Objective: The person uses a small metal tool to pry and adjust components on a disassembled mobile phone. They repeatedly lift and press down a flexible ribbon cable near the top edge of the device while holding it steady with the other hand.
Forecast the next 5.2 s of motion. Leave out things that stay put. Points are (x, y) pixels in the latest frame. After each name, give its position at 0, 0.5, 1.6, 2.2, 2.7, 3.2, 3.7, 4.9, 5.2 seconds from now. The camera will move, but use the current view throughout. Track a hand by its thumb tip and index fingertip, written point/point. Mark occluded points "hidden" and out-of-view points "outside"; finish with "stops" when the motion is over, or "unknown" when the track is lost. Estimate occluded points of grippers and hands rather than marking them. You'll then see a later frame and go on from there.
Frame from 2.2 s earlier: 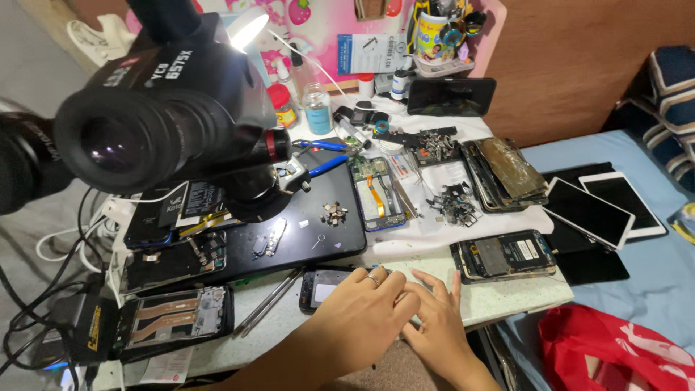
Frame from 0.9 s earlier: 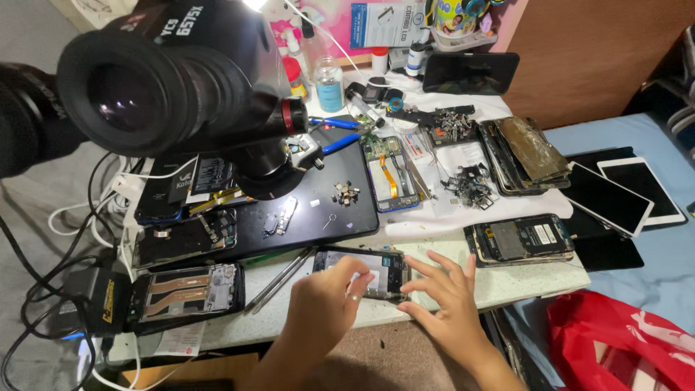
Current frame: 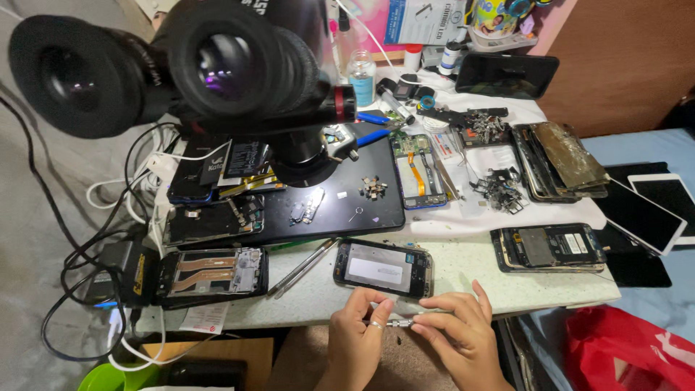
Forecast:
disassembled black phone with white label: (382, 268) (387, 267) (419, 278) (423, 276) (448, 265) (446, 247) stops
silver screwdriver with red cap: (389, 323) (315, 284) (332, 271) (338, 271) (330, 272) stops
left hand: (389, 301)/(384, 305) (308, 292)/(311, 284) (322, 292)/(325, 273) (360, 284)/(359, 267) (395, 260)/(399, 254) (393, 265)/(396, 252) (415, 294)/(414, 262) stops
right hand: (419, 330)/(420, 321) (406, 298)/(434, 251) (456, 284)/(470, 280) (454, 282)/(468, 274) (490, 257)/(496, 232) (506, 244)/(492, 220) (484, 241)/(475, 218) (475, 240)/(475, 217) (473, 240)/(474, 216)

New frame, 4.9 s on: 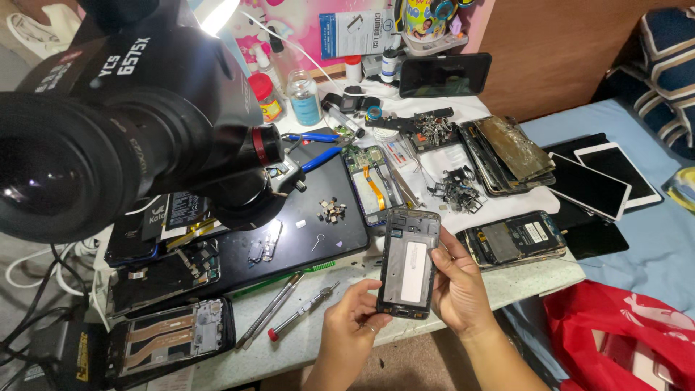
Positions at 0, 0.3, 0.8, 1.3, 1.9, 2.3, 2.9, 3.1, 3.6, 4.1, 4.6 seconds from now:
disassembled black phone with white label: (409, 263) (409, 262) (408, 264) (421, 261) (422, 259) (421, 262) (420, 260) (420, 261) (421, 262) (425, 255) (427, 256)
slim metal pry tool: (273, 311) (273, 311) (273, 311) (273, 311) (273, 311) (273, 311) (269, 304) (266, 309) (220, 314) (334, 289) (352, 293)
left hand: (388, 318)/(379, 284) (387, 318)/(380, 284) (391, 320)/(381, 285) (267, 310)/(263, 299) (243, 333)/(242, 326) (250, 334)/(247, 336) (246, 333)/(247, 336) (250, 337)/(244, 332) (206, 341)/(205, 320) (368, 291)/(358, 286) (395, 288)/(384, 284)
right hand: (436, 252)/(433, 227) (434, 252)/(432, 226) (436, 258)/(427, 227) (433, 258)/(429, 231) (433, 259)/(430, 232) (432, 259)/(432, 231) (430, 260)/(431, 231) (431, 260)/(431, 231) (429, 260)/(429, 232) (420, 267)/(435, 228) (418, 265)/(441, 225)

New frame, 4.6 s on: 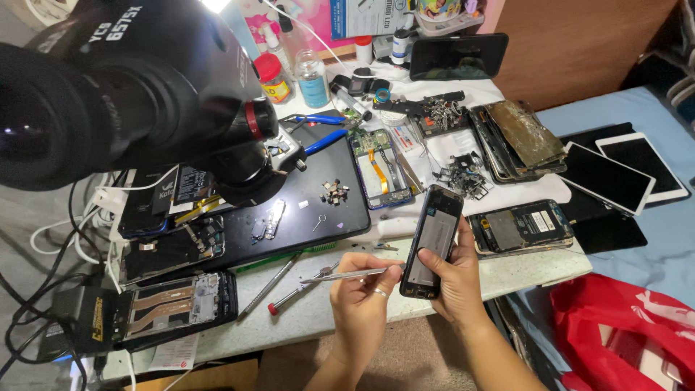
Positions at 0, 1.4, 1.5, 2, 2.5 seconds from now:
slim metal pry tool: (350, 274) (341, 274) (343, 275) (395, 325) (378, 307)
left hand: (396, 272)/(385, 267) (384, 269)/(375, 269) (388, 269)/(378, 270) (406, 299)/(411, 286) (400, 290)/(400, 285)

